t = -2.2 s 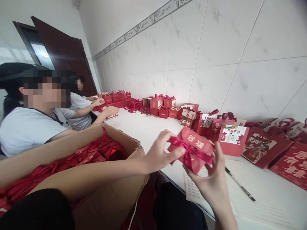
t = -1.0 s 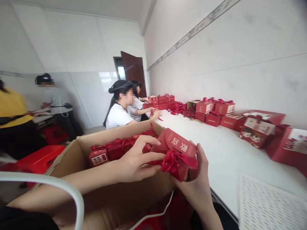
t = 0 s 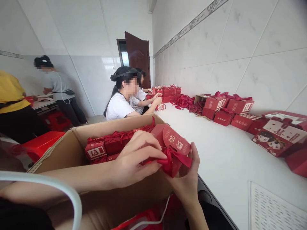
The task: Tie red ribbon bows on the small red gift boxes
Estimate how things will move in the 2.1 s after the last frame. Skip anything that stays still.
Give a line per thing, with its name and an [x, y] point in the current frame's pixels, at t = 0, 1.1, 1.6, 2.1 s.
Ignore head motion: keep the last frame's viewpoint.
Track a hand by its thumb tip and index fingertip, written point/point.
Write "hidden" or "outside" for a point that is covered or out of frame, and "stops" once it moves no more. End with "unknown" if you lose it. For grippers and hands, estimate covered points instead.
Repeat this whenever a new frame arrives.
small red gift box with ribbon bow: [170, 149] [172, 153] [162, 166] [124, 137]
left hand: [160, 161]/[166, 159] [168, 175]/[152, 176] [151, 184]/[165, 175] [119, 126]/[121, 132]
right hand: [161, 165]/[192, 142] [164, 171]/[198, 148] [156, 179]/[184, 148] [184, 170]/[194, 151]

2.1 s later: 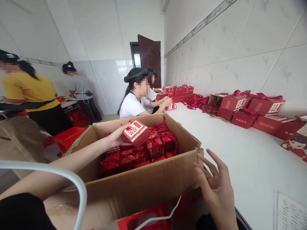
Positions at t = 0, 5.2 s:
left hand: [133, 123]/[134, 128] outside

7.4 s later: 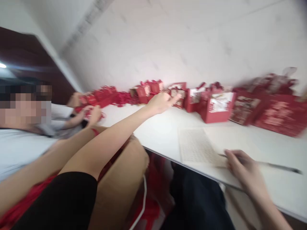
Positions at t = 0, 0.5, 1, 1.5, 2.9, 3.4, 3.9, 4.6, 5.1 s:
black and clear pen: [261, 164] [273, 164] [259, 158] [257, 158] hidden [266, 160] [255, 159] [253, 160] [278, 169]
left hand: [176, 99]/[168, 108] [227, 137]/[224, 140] [217, 155]/[222, 149] [220, 153]/[223, 149] unknown
right hand: [218, 145]/[220, 154] [232, 147]/[239, 159] [223, 154]/[233, 164] [223, 156]/[232, 165] unknown

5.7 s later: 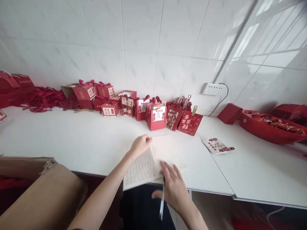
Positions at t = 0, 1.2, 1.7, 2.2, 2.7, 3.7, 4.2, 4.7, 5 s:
black and clear pen: [163, 195] [176, 219] [166, 197] [174, 147] [172, 130] [172, 132] [172, 136] stops
lined paper notebook: [153, 163] [162, 176] [164, 163] [162, 159] [160, 155] stops
white and red illustrated card: [216, 146] [216, 146] [216, 146] [216, 146] [216, 146] [216, 146] [216, 146] [212, 140] [218, 137]
red strap with flower-shaped end: [230, 149] [230, 149] [230, 149] [230, 149] [230, 149] [230, 149] [230, 149] [225, 142] [210, 148]
left hand: [151, 139]/[148, 145] [162, 162]/[165, 154] [157, 136]/[158, 139] [147, 130]/[149, 131] [148, 132]/[150, 132] [150, 131]/[151, 132] stops
right hand: [155, 181]/[159, 162] [163, 203]/[158, 192] [158, 195]/[157, 174] [164, 141]/[161, 142] [177, 129]/[175, 123] [173, 131]/[171, 127] [216, 147]/[226, 149] [214, 140]/[221, 140] [214, 135]/[214, 138]

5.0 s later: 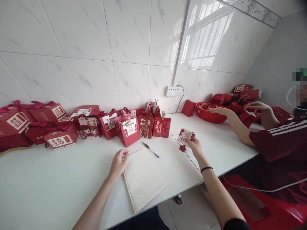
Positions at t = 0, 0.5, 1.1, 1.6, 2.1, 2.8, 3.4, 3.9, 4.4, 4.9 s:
white and red illustrated card: [186, 137] [135, 146] [136, 145] [136, 149] [134, 149] [132, 154] [11, 153] [61, 149] [94, 146] [92, 146]
red strap with flower-shaped end: [183, 148] [131, 162] [127, 166] [110, 152] [115, 150] [121, 153] outside [55, 164] [93, 158] hidden
left hand: [128, 154]/[129, 153] [133, 155]/[134, 152] [132, 156]/[130, 158] [110, 149]/[110, 152] [117, 151]/[113, 149] [123, 151]/[126, 148] [9, 166]/[2, 167] unknown
right hand: [183, 135]/[184, 137] [133, 148]/[134, 147] [135, 145]/[136, 145] [137, 144]/[137, 146] [135, 146]/[134, 148] [131, 150]/[133, 152] [130, 159]/[133, 165] [129, 164]/[131, 167] stops

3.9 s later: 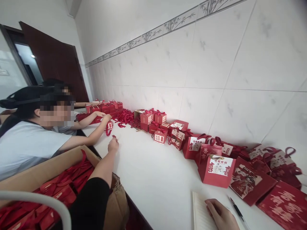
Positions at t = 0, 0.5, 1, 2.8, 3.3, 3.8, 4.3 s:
white and red illustrated card: [161, 140] [175, 151] [175, 150] stops
red strap with flower-shaped end: [156, 148] [172, 160] hidden [173, 156] stops
small red gift box with ribbon bow: [160, 118] [160, 118] [160, 118] [164, 115] [163, 116] [160, 111] [168, 210]
right hand: [205, 200]/[205, 206] [208, 198]/[206, 204] [207, 200]/[205, 204] [206, 193]/[202, 194] [205, 193]/[202, 195] [206, 192]/[202, 196] [204, 196]/[202, 199]

